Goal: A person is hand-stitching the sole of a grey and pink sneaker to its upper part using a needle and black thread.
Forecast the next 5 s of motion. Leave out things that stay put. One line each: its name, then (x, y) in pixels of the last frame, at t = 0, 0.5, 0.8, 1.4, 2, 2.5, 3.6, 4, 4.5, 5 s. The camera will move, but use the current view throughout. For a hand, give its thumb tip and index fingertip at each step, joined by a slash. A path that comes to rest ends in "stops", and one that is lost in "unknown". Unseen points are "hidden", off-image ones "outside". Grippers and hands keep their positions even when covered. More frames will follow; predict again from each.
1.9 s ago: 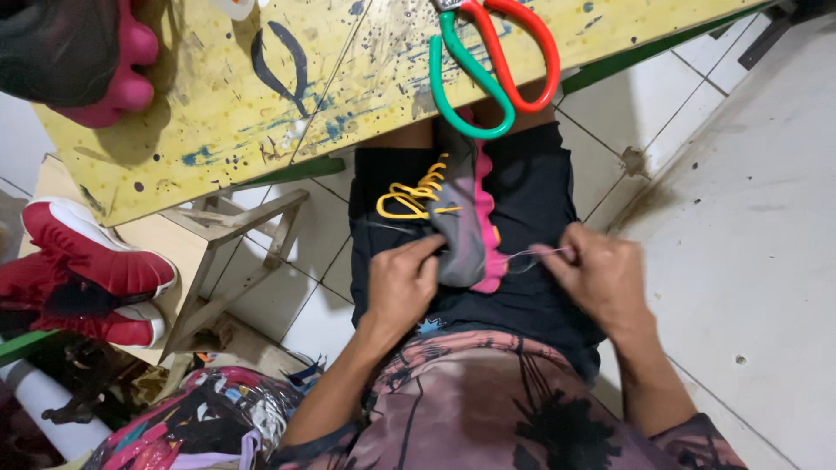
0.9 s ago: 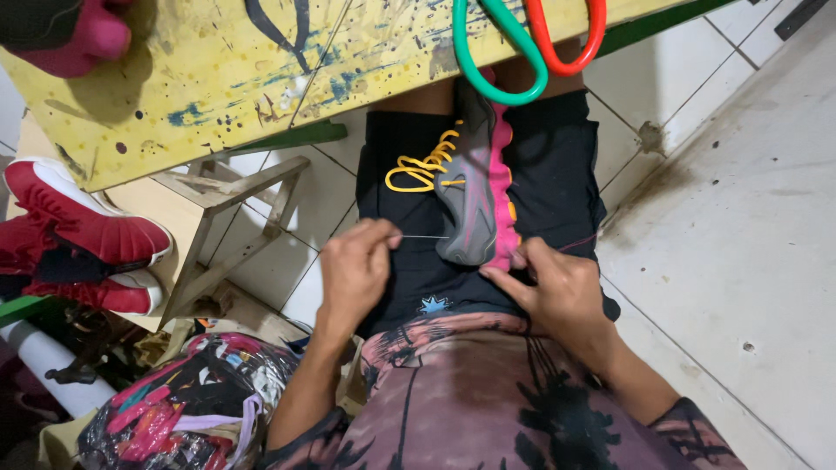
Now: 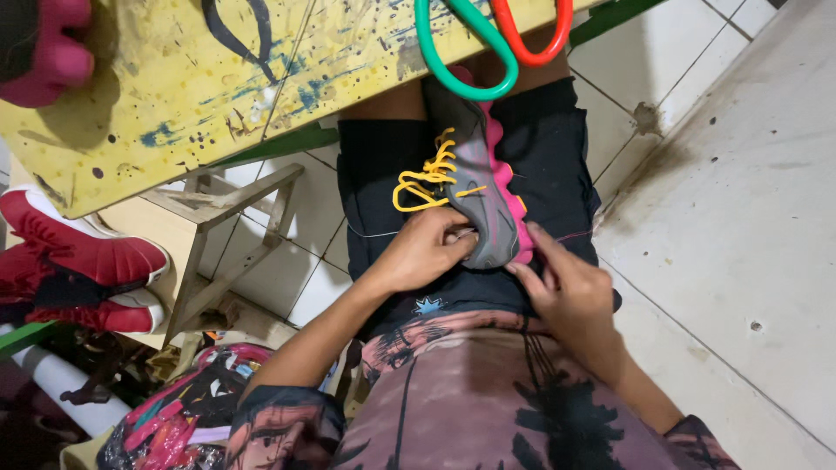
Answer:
grey and pink sneaker with yellow laces: (481, 183) (479, 186) (474, 183) (478, 184) (477, 182) (489, 175) (486, 163) (480, 159) (476, 147) (477, 155)
stitching awl: hidden hidden hidden hidden hidden hidden hidden hidden (609, 195) (569, 236)
grey thread: (368, 235) (371, 235) (371, 234) (364, 235) hidden hidden (377, 172) stops
pink thread: (575, 235) (579, 237) (573, 236) (576, 239) (581, 236) hidden hidden hidden hidden (561, 173)
left hand: (473, 238)/(477, 242) (474, 244)/(494, 235) (470, 240)/(492, 231) (477, 241)/(483, 241) (487, 240)/(497, 231) (492, 229)/(486, 230) (475, 237)/(466, 201) (517, 236)/(497, 221) (515, 217)/(502, 203) (513, 222)/(499, 209)
right hand: (515, 265)/(526, 232) (514, 269)/(535, 255) (507, 267)/(523, 263) (506, 266)/(530, 273) (509, 269)/(535, 268) (527, 258)/(551, 251) (509, 240)/(545, 215) (520, 232)/(553, 224) (639, 140)/(655, 141) (544, 233)/(533, 218)

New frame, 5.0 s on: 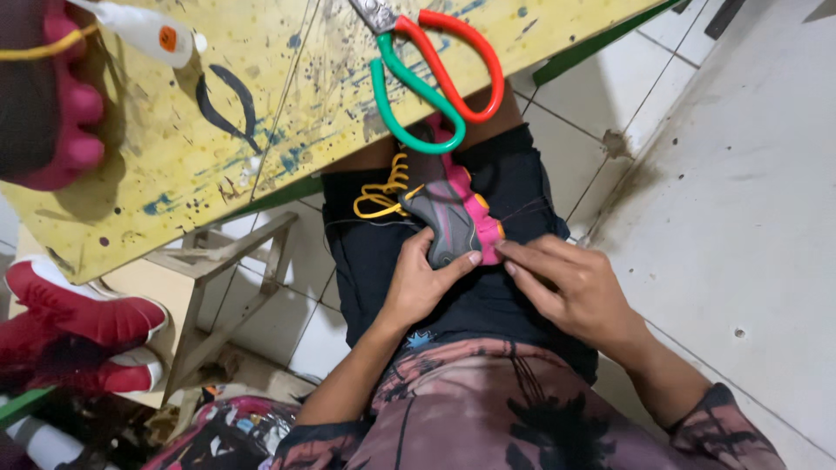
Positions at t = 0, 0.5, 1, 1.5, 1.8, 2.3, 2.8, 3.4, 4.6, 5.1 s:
grey and pink sneaker with yellow laces: (444, 198) (443, 201) (444, 200) (444, 199) (443, 203) (441, 199) (440, 199) (486, 199) (471, 212) (476, 208)
stitching awl: (529, 265) (520, 257) (519, 255) (519, 253) (510, 252) hidden hidden hidden hidden hidden
grey thread: (359, 222) (359, 222) (359, 222) (359, 222) (359, 222) (359, 222) (359, 222) (356, 236) (364, 252) (359, 257)
left hand: (483, 255)/(469, 245) (475, 261)/(463, 248) (474, 262)/(463, 249) (475, 260)/(464, 248) (479, 258)/(466, 242) (477, 254)/(463, 238) (473, 255)/(460, 240) (481, 240)/(469, 232) (483, 248)/(480, 263) (484, 245)/(492, 244)
right hand: (507, 265)/(495, 251) (502, 251)/(492, 247) (505, 251)/(495, 247) (507, 250)/(500, 248) (505, 258)/(508, 257) (495, 252)/(494, 249) (485, 252)/(484, 236) (556, 222)/(548, 206) (552, 233)/(524, 211) (553, 224)/(590, 213)

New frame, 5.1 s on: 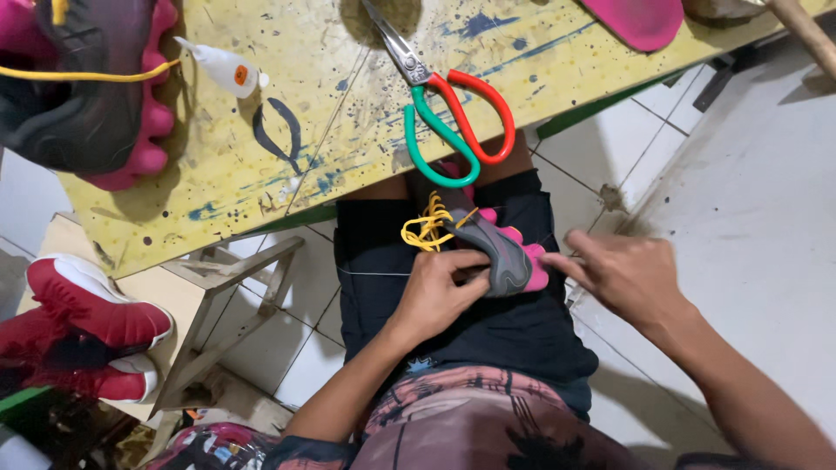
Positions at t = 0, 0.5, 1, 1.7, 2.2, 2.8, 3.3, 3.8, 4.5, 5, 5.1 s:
grey and pink sneaker with yellow laces: (483, 239) (477, 240) (476, 240) (468, 244) (467, 243) (458, 239) (459, 242) (465, 240) stops
stitching awl: hidden (572, 285) (616, 285) (604, 292) hidden hidden hidden hidden hidden hidden hidden
grey thread: (374, 274) (375, 275) (376, 274) (373, 277) (373, 276) (397, 275) (361, 277) stops
pink thread: hidden hidden (551, 263) (540, 274) (543, 275) hidden hidden hidden (531, 289) (527, 300) (527, 299)
left hand: (489, 273)/(496, 272) (471, 267)/(456, 280) (468, 267)/(448, 282) (456, 269)/(455, 283) (456, 271)/(465, 281) (346, 278)/(362, 281) (427, 284)/(433, 282) (461, 287)/(463, 288) (472, 282)/(485, 282) stops
right hand: (551, 260)/(584, 253) (571, 274)/(566, 286) (580, 291)/(580, 273) (581, 293)/(596, 309) (577, 274)/(575, 262) (483, 302)/(525, 306) (488, 302)/(496, 289) (491, 304)/(514, 293) (501, 300)/(529, 292) (496, 302)/(545, 324) (497, 302)/(549, 322)

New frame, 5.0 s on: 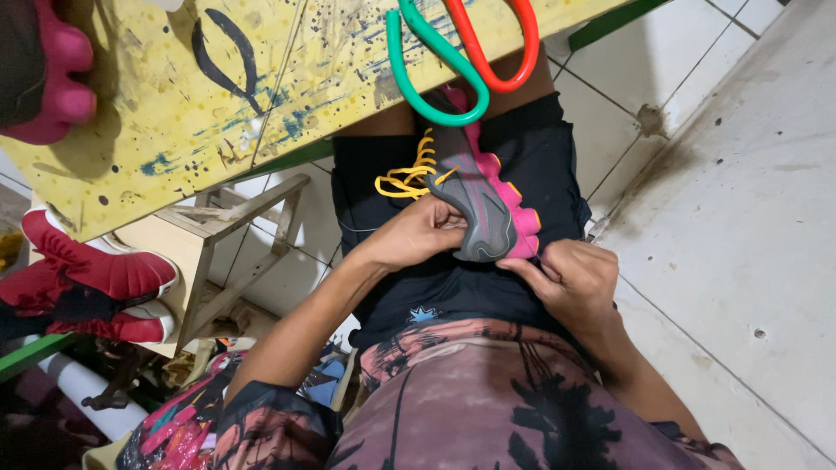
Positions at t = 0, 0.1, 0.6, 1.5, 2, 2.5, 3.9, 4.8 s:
grey thread: (357, 230) (355, 232) (370, 231) (379, 232) (379, 232) (379, 232) (457, 232) (373, 224)
pink thread: (539, 258) (539, 257) (562, 220) stops
left hand: (484, 236)/(498, 231) (482, 236)/(497, 233) (450, 241)/(448, 248) (490, 263)/(487, 232) (492, 261)/(488, 233) (502, 261)/(497, 234) (436, 240)/(437, 237) (492, 236)/(475, 243)
right hand: (503, 259)/(560, 285) (504, 259)/(564, 282) (630, 203)/(633, 193) (539, 253)/(525, 247) (542, 251)/(528, 243) (542, 249)/(528, 241) (551, 240)/(565, 214) (575, 244)/(564, 229)

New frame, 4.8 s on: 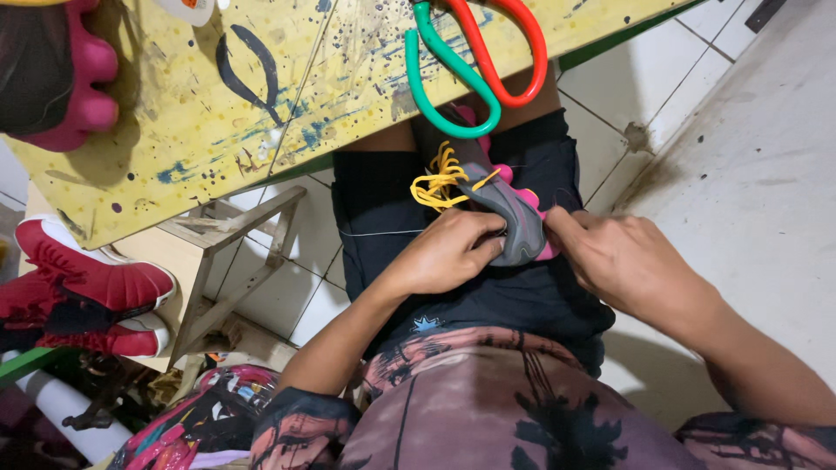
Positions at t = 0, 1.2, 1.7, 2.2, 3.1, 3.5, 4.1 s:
grey and pink sneaker with yellow laces: (491, 193) (498, 196) (505, 191) (493, 195) (493, 197) (497, 201) (502, 212)
stitching awl: hidden hidden (738, 254) (717, 234) (608, 248) (581, 234) hidden
pink thread: (568, 224) (568, 224) (568, 224) (568, 224) (574, 240) (570, 220) hidden
left hand: (500, 244)/(484, 250) (502, 253)/(501, 260) (511, 245)/(508, 236) (482, 221)/(464, 242) (482, 215)/(467, 247) (481, 214)/(468, 247) (485, 221)/(471, 256)
right hand: (579, 252)/(569, 238) (567, 236)/(577, 247) (691, 218)/(717, 236) (706, 231)/(711, 230) (596, 251)/(599, 212) (564, 223)/(612, 162) (583, 276)/(582, 255)

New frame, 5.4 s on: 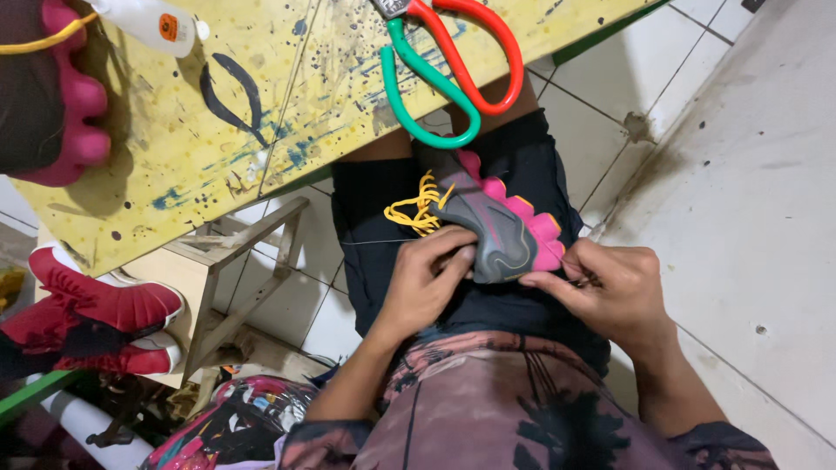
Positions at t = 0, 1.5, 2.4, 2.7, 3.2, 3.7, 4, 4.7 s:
stitching awl: hidden (662, 295) (600, 304) (595, 295) (582, 273) (576, 267) (599, 252) hidden
grey thread: (376, 242) (371, 247) (371, 247) (371, 247) (371, 247) (371, 247) (470, 260) (389, 250)
left hand: (468, 251)/(480, 242) (498, 286)/(503, 261) (508, 289)/(513, 261) (517, 285)/(516, 268) (522, 274)/(513, 275) (526, 276)/(508, 276) (450, 269)/(452, 272) (501, 260)/(495, 274)
right hand: (527, 274)/(584, 286) (628, 269)/(614, 245) (575, 292)/(555, 274) (575, 286)/(556, 269) (566, 276)/(569, 273) (562, 269)/(566, 265) (578, 251)/(584, 255) (562, 267)/(577, 254)

